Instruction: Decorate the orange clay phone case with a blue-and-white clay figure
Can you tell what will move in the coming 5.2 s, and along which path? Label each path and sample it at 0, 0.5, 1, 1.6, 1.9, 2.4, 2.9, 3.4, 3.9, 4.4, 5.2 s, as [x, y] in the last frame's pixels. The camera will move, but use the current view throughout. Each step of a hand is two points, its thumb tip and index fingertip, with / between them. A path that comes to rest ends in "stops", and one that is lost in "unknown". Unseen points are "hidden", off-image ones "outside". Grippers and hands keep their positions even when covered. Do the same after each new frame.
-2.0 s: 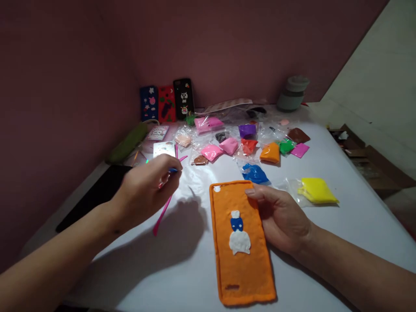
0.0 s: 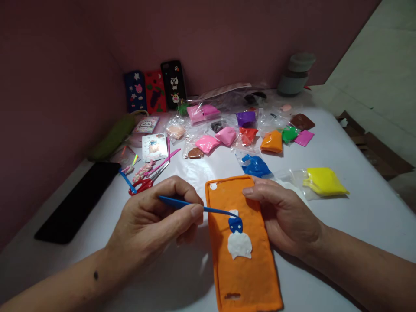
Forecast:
blue plastic sculpting tool: [198, 208] [199, 207] [195, 206] [198, 206] [200, 209] [201, 211] [200, 210] [200, 209] [199, 209] [202, 209] [200, 216]
left hand: [202, 204]/[198, 215] [203, 205]/[199, 215] [197, 205]/[193, 214] [200, 202]/[196, 210] [203, 207]/[200, 215] [206, 210]/[202, 220] [206, 208]/[201, 219] [206, 206]/[202, 218] [204, 207]/[201, 218] [206, 209]/[202, 218] [204, 217]/[203, 228]
right hand: [241, 194]/[252, 194] [242, 193]/[255, 195] [242, 192]/[249, 189] [242, 190]/[241, 182] stops

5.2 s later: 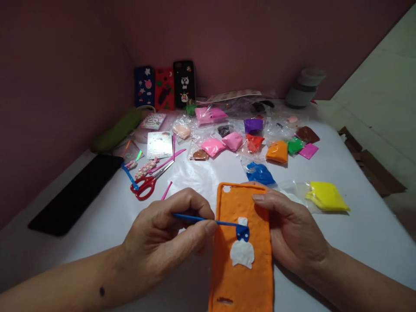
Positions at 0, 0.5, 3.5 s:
orange clay phone case: [242, 247] [242, 245] [217, 235]
blue plastic sculpting tool: [208, 221] [199, 217] [188, 195]
bag of dark brown clay: [307, 135] [307, 135] [306, 123]
left hand: [212, 222]/[211, 233] [202, 216]/[199, 230] [204, 250]/[207, 259]
right hand: [253, 197]/[252, 191] [254, 195]/[252, 191] [294, 125]/[299, 117]

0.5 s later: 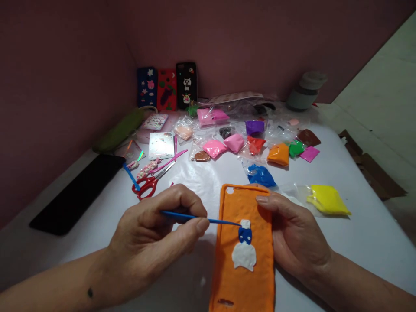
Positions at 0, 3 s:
orange clay phone case: [244, 248] [219, 237]
blue plastic sculpting tool: [202, 219] [191, 196]
bag of dark brown clay: [309, 138] [307, 126]
left hand: [205, 218]/[201, 232] [206, 252]/[209, 262]
right hand: [256, 198]/[254, 193] [296, 128]/[301, 120]

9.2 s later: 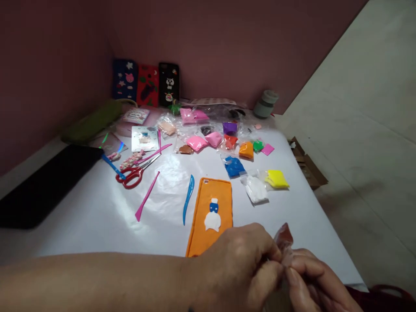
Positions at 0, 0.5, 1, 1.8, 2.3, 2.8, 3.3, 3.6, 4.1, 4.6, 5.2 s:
orange clay phone case: [213, 217] [213, 217] [213, 217] [213, 217] [213, 217] [213, 217] [213, 217] [213, 217] [213, 217] [194, 220] [204, 212]
blue plastic sculpting tool: [188, 199] [186, 219] [192, 199] [202, 167] [201, 171] [202, 180] [189, 183] [186, 179] [180, 178] [181, 177] [185, 171]
bag of dark brown clay: [283, 240] [279, 224] [275, 211] [278, 203] stops
left hand: [277, 270]/[278, 273] [186, 195]/[191, 194] unknown

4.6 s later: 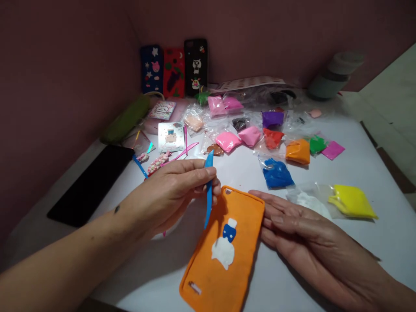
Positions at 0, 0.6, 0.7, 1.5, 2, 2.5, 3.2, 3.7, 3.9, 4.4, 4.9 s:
orange clay phone case: [225, 248] [238, 238] [238, 236] [240, 236] [241, 236] [240, 237] [240, 237] [241, 237] [241, 237] [242, 238] [245, 239]
blue plastic sculpting tool: [209, 189] [214, 182] [216, 184] [212, 207] [215, 212] [215, 213] [216, 218] [214, 218] [216, 219] [217, 219] [210, 223]
left hand: [219, 171]/[220, 186] [226, 173]/[216, 185] [229, 178]/[220, 187] [227, 206]/[241, 210] [227, 207]/[248, 209] [231, 208]/[248, 212] [227, 209]/[251, 222] [230, 210]/[252, 219] [230, 212]/[254, 222] [229, 211]/[243, 225] [225, 215]/[239, 223]
right hand: [271, 212]/[256, 192] [266, 206]/[250, 189] [268, 203]/[254, 186] [274, 208]/[261, 189] [274, 208]/[263, 190] [272, 207]/[262, 190] [271, 206]/[262, 190] [272, 208]/[260, 191] [272, 208]/[259, 191] [272, 210]/[258, 191] [274, 206]/[260, 185]

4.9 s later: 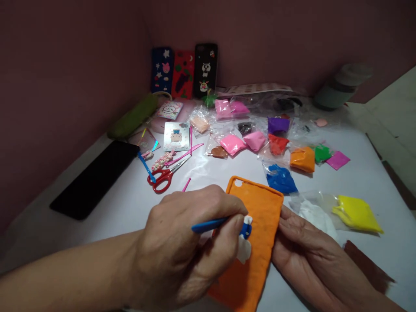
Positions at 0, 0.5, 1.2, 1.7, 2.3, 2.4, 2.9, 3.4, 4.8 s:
blue plastic sculpting tool: [214, 224] [223, 226] [219, 228] [220, 229] [221, 233] [220, 233] [213, 235] [213, 219] [218, 260]
left hand: [231, 217]/[244, 227] [238, 222]/[245, 227] [236, 224]/[252, 232] [236, 223]/[248, 232] [233, 224]/[251, 231] [234, 226]/[251, 235] [232, 232]/[252, 235] [224, 221]/[248, 215] [234, 243]/[246, 253]

